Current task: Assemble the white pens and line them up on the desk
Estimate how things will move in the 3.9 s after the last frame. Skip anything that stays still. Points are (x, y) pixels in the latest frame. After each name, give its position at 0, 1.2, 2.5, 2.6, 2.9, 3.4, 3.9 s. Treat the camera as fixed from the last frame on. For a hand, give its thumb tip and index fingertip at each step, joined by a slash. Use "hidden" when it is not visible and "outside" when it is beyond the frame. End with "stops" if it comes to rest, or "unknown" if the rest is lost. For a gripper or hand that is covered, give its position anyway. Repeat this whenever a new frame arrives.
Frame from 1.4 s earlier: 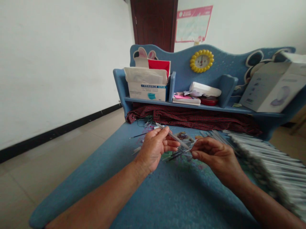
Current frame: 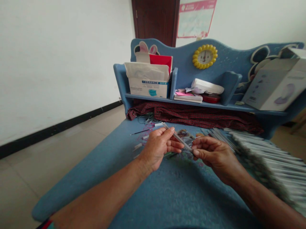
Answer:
left hand: (176, 129)/(177, 135) (173, 130)/(172, 134) (172, 128)/(172, 131) (172, 128)/(173, 131) (172, 128)/(172, 131) (174, 128)/(173, 131) (177, 128)/(177, 129)
right hand: (192, 152)/(193, 147) (191, 151)/(191, 146) (192, 144)/(190, 154) (191, 146)/(190, 154) (191, 146)/(190, 151) (193, 142)/(189, 153) (194, 143)/(192, 154)

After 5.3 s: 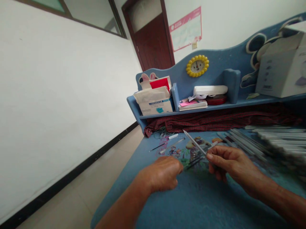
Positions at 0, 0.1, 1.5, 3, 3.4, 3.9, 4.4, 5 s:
translucent white pen: (196, 144) (195, 145) (190, 155) (199, 157) (200, 151) (304, 136) hidden hidden
translucent pen cap: hidden hidden (173, 136) (193, 153) (192, 148) hidden hidden hidden
left hand: (177, 181)/(179, 184) (177, 186)/(180, 191) (175, 139)/(174, 140) (192, 147)/(190, 150) (190, 142)/(190, 145) (182, 147)/(181, 148) (174, 148)/(172, 152) (169, 149)/(167, 153)
right hand: (205, 155)/(209, 165) (205, 157)/(209, 166) (198, 165)/(204, 173) (203, 163)/(202, 165) (207, 157)/(208, 161) (305, 133)/(300, 137) outside/(301, 138) outside/(301, 138)

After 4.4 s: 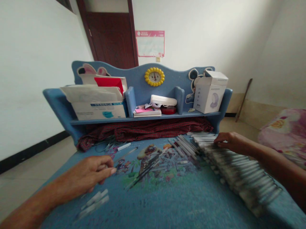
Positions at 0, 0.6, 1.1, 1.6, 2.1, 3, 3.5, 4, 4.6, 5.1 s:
black ink refill: hidden hidden hidden hidden hidden (134, 157) (117, 174) (120, 179) (119, 180) (126, 200)
translucent white pen barrel: hidden hidden hidden hidden hidden (162, 157) (167, 156) (167, 156) (166, 156) (159, 164)
left hand: (118, 170)/(115, 176) (109, 173)/(107, 179) (109, 179)/(105, 183) (139, 183)/(140, 186) (140, 184)/(141, 191) (140, 173)/(141, 167) (137, 174)/(133, 171) (141, 176)/(138, 175) (141, 175)/(138, 174) (146, 187)/(149, 188)

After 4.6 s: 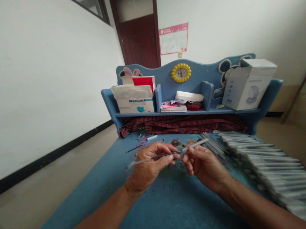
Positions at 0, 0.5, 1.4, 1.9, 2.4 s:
black ink refill: (156, 158) (163, 173) (156, 141) hidden hidden
translucent white pen barrel: (196, 145) (189, 151) (176, 162) (173, 166) (167, 167)
left hand: (174, 157)/(171, 156) (178, 167)/(181, 168) (169, 153)/(167, 147) (172, 155)/(169, 149) (169, 153)/(172, 156)
right hand: (189, 148)/(188, 158) (183, 155)/(183, 169) (177, 181)/(180, 184) (174, 180)/(177, 183) (187, 149)/(187, 153)

